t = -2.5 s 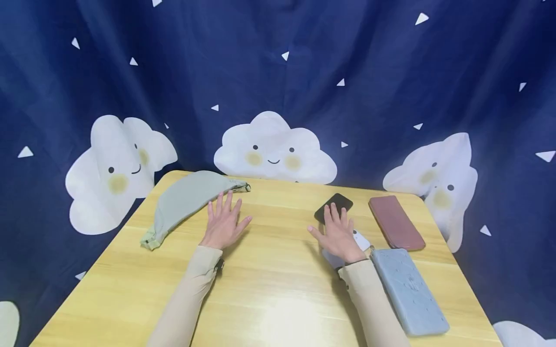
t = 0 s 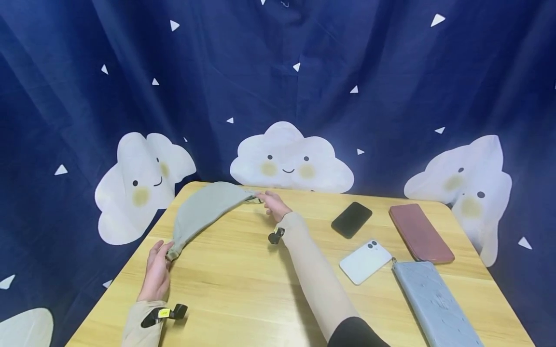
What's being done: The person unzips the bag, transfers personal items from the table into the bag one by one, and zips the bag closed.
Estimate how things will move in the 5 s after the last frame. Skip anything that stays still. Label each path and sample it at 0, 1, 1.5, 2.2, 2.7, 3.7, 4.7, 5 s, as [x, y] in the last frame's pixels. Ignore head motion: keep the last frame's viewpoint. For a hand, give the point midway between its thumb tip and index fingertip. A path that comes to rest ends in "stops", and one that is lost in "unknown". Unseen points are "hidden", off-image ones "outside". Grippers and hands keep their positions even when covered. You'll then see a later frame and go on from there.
gray-green zippered waist bag: [207, 207] [213, 211] [220, 213] [236, 217] [246, 217] stops
left hand: [163, 241] [165, 241] [172, 246] [189, 248] [201, 247] [272, 215] [285, 218] [284, 218]
right hand: [260, 193] [265, 202] [273, 206] [290, 211] [301, 214] stops

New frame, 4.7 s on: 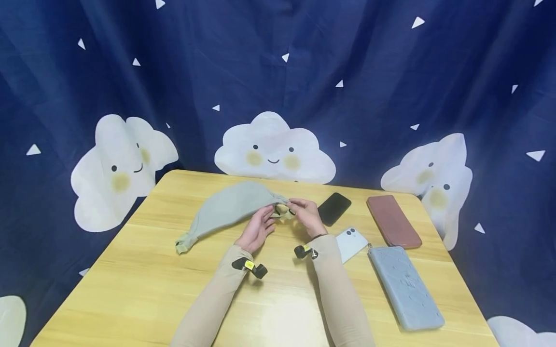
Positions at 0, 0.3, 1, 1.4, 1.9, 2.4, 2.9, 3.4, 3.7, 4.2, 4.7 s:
left hand: [270, 207] [269, 208] [270, 212] [271, 215] [271, 216] [271, 216] [270, 216] [270, 216] [270, 217] stops

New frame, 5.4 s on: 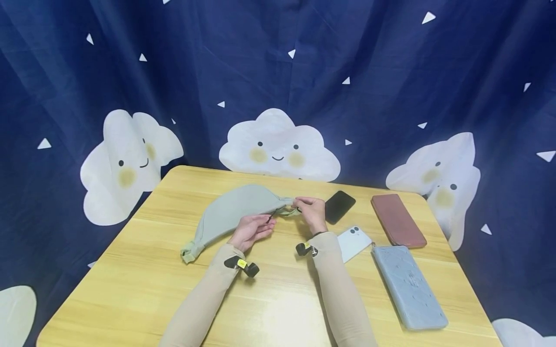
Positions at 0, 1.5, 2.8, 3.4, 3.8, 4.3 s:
left hand: [269, 219] [264, 223] [261, 226] [259, 227] stops

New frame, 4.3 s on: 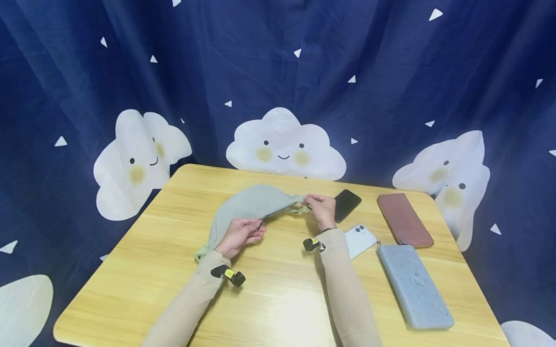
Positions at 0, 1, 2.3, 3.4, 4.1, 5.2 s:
gray-green zippered waist bag: [248, 205] [252, 205] [254, 205] [255, 204] [258, 204] [261, 204]
left hand: [260, 225] [258, 227] [251, 231] [244, 235] [238, 238] [233, 243]

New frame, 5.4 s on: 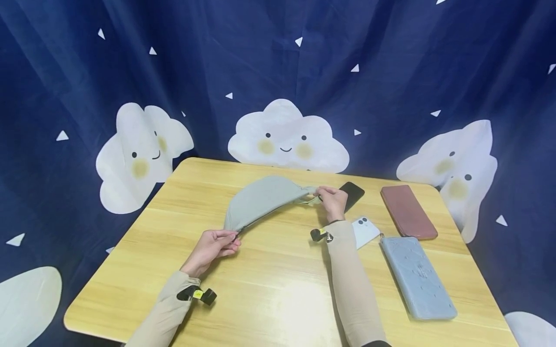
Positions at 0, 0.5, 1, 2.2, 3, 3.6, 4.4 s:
left hand: [235, 238] [232, 240] [226, 243] [236, 242] [254, 223] [256, 220] [255, 209]
right hand: [317, 190] [318, 189] [321, 188] [321, 191] [320, 192] [319, 191] [303, 187]

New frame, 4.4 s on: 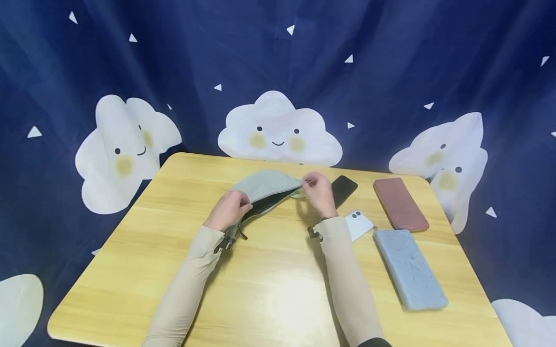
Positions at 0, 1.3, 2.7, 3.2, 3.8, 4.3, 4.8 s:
right hand: [297, 182] [259, 222] [353, 176] [400, 175] [422, 193] [420, 209] [411, 219]

